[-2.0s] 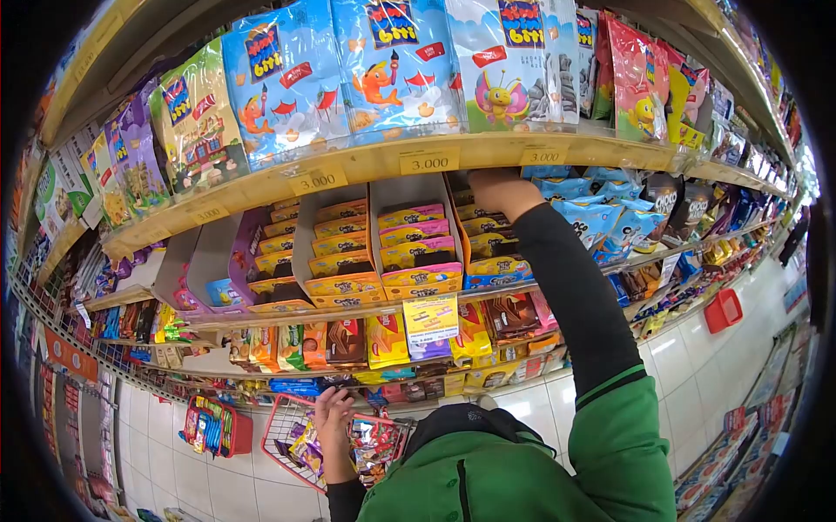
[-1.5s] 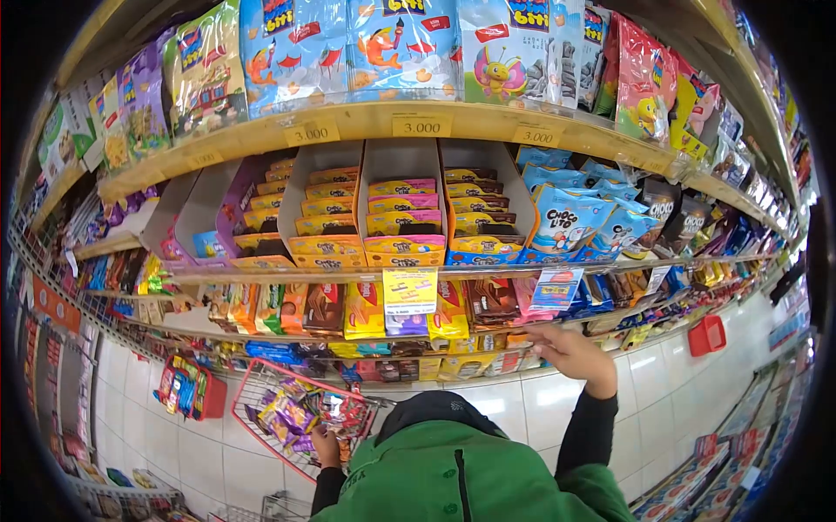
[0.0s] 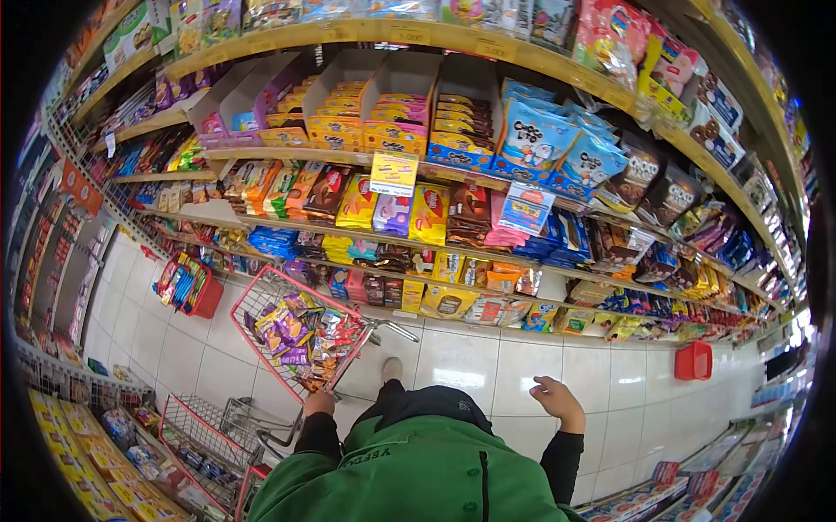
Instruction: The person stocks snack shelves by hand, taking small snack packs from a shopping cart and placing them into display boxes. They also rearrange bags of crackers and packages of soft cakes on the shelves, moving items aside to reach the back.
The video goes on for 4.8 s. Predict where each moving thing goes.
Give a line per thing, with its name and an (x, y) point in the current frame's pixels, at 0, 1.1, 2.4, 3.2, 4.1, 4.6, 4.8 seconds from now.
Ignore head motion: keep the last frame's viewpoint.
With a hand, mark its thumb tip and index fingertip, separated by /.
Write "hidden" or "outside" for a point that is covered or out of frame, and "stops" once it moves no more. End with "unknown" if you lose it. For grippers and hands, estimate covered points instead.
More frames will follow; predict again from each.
red-rimmed shopping cart full of snacks: (300, 333) (265, 311) (210, 296) (194, 287) (162, 285) (173, 284) (173, 284)
purple and yellow Bonita pack: hidden (249, 331) (249, 331) (249, 331) (249, 331) (168, 289) (183, 304)
left hand: (332, 393)/(323, 398) (304, 373)/(294, 379) (240, 353)/(239, 356) (234, 335)/(230, 342) (198, 328)/(195, 338) (176, 296)/(173, 300) (192, 309)/(189, 312)
right hand: (532, 392)/(536, 380) (428, 309)/(431, 298) (314, 248)/(326, 234) (250, 228)/(251, 220) (179, 230)/(184, 225) (202, 234)/(213, 229) (210, 233)/(221, 225)

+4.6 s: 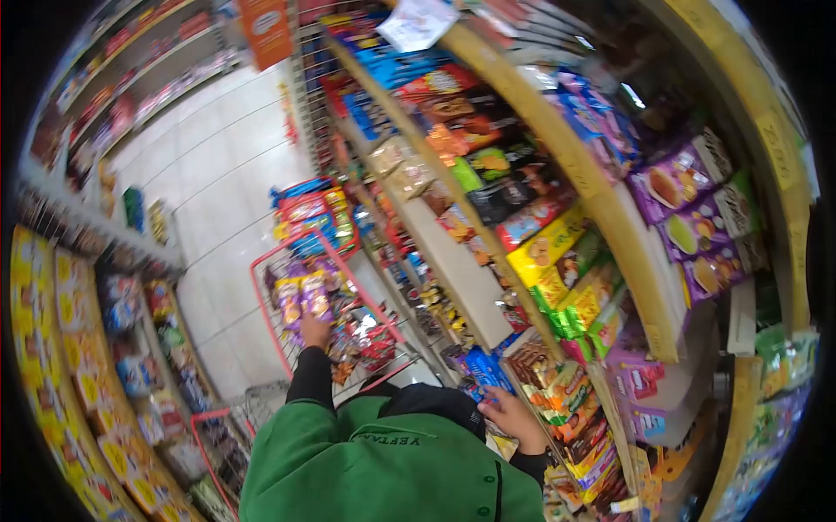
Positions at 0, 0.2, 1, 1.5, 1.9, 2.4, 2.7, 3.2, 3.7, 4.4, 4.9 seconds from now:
purple and yellow Bonita pack: (315, 294) (314, 297) (335, 302) (526, 385) (551, 444) (677, 287) (722, 299) (718, 283) (724, 279) stops
left hand: (323, 320)/(313, 313) (322, 318)/(314, 313) (343, 298)/(338, 290) (493, 402)/(501, 381) (509, 442)/(518, 422) (673, 345)/(670, 289) (736, 332)/(726, 295) (713, 298)/(717, 255) (710, 274)/(743, 240) (695, 325)/(713, 305) (699, 331)/(715, 310)
right hand: (480, 408)/(486, 391) (489, 414)/(499, 397) (485, 405)/(490, 391) (528, 411)/(534, 380) (581, 463)/(578, 453) (642, 494)/(637, 478) (651, 493)/(647, 479) (641, 502)/(638, 488) (641, 486)/(637, 473) (640, 478)/(636, 468) (636, 477)/(633, 468)

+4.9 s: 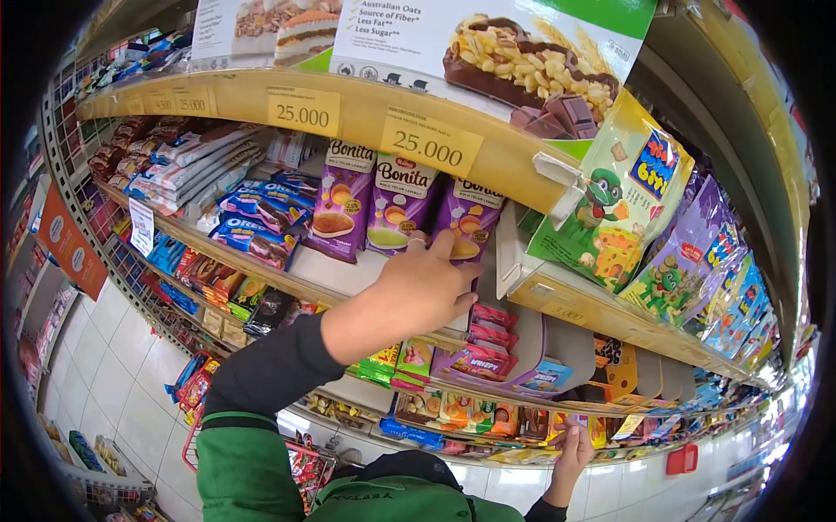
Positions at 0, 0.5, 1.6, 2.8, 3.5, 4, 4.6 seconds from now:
purple and yellow Bonita pack: hidden hidden hidden (218, 465) (217, 452) (448, 468) (484, 458)
purple and brown Bonita pack: (340, 201) (352, 180) (345, 197) stops
left hand: (464, 299)/(474, 265) (396, 233)/(328, 147) (162, 398)/(142, 392) (228, 473)/(226, 478) (240, 455)/(229, 453) (446, 492)/(447, 472) (425, 459)/(434, 443)
right hand: (576, 428)/(566, 422) (572, 420)/(562, 414) (569, 456)/(565, 444) (377, 487)/(381, 472) (484, 501)/(488, 487) (462, 509)/(464, 481) (490, 494)/(498, 466)

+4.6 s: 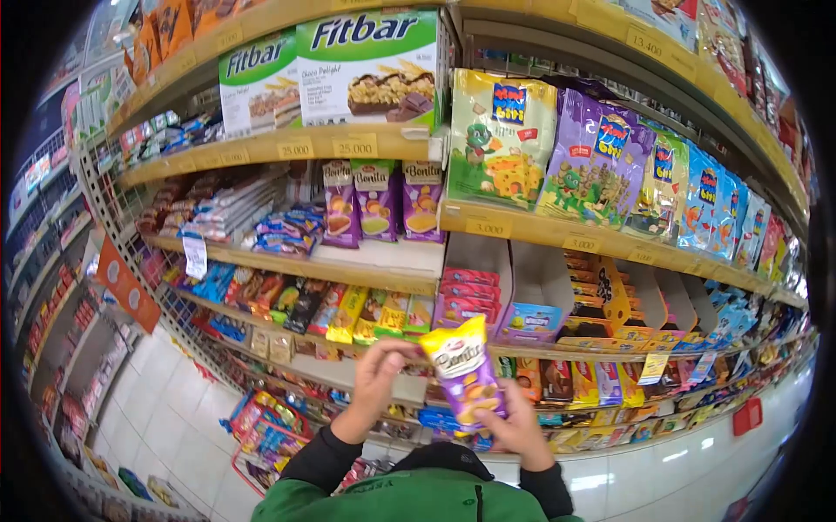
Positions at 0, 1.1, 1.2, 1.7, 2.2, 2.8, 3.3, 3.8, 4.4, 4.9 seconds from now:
purple and yellow Bonita pack: (466, 373) (412, 205) (418, 207) (418, 206) (422, 208) stops
purple and brown Bonita pack: (340, 205) (340, 205) (340, 205) (340, 205) (343, 203) (344, 208) (350, 207) (355, 205) (358, 199) (347, 201)
left hand: (400, 356)/(410, 348) (409, 198)/(396, 165) (413, 208)/(400, 180) (410, 221)/(389, 191) (350, 195)/(314, 169) (353, 182)/(316, 176) (360, 184)/(353, 169) (343, 240)/(331, 184) (353, 235)/(332, 178) (352, 214)/(311, 164)
right hand: (478, 410)/(483, 384) (462, 278)/(462, 264) (464, 280)/(464, 267) (440, 254)/(455, 241) (429, 241)/(448, 239) (432, 246)/(454, 239) (419, 243)/(449, 213) (427, 245)/(452, 222) (429, 235)/(453, 226) (432, 234)/(455, 232)

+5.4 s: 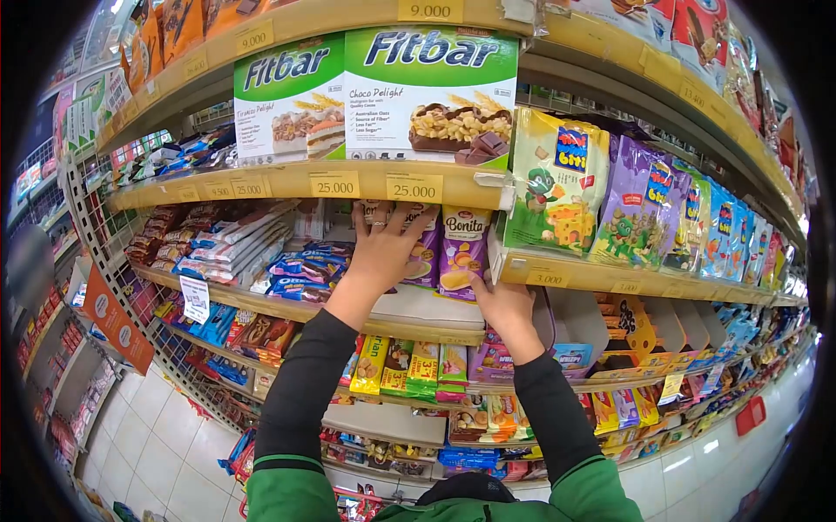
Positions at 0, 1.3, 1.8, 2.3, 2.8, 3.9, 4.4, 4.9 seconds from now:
red-rimmed shopping cart full of snacks: (359, 504) (359, 504) (327, 521) (353, 521) outside outside outside outside
left hand: (421, 265)/(433, 210) (275, 511)/(259, 515) outside outside outside outside outside outside
right hand: (472, 281)/(493, 262) (482, 416)/(483, 409) (425, 505)/(428, 494) (479, 508)/(472, 503) outside outside outside outside

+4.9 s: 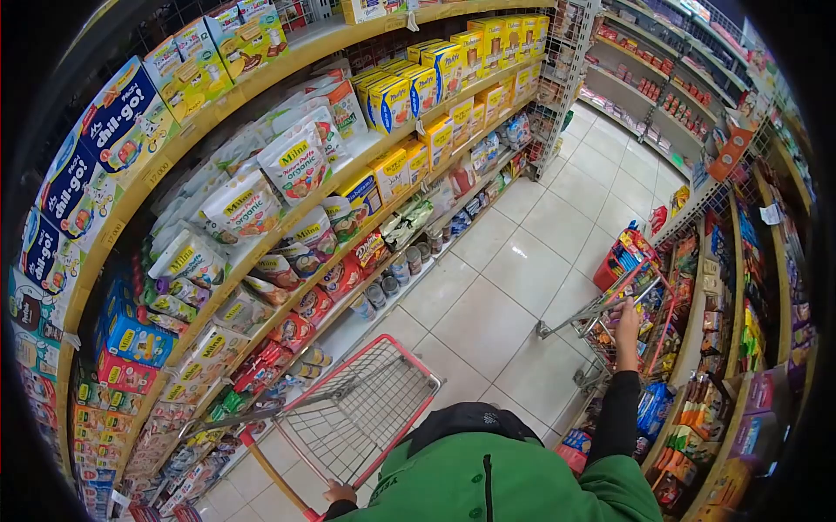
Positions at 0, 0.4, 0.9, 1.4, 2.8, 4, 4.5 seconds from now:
red-rimmed shopping cart full of snacks: (637, 320) (640, 309) (670, 262) (681, 254) (669, 312) (659, 396) (642, 412)
empty red-rimmed shopping cart: (359, 411) (336, 414) (334, 425) stops
left hand: (348, 486)/(344, 485) (346, 457)/(344, 457) (424, 326)/(425, 329) (461, 216)/(459, 219) (634, 219)/(635, 222) (654, 409)/(643, 408) (657, 411)/(647, 415)
right hand: (631, 298)/(617, 310) (629, 303)/(614, 314) (642, 319)/(629, 326) (648, 303)/(644, 313) (595, 411)/(586, 427) (599, 427)/(603, 432) (596, 428)/(599, 431)

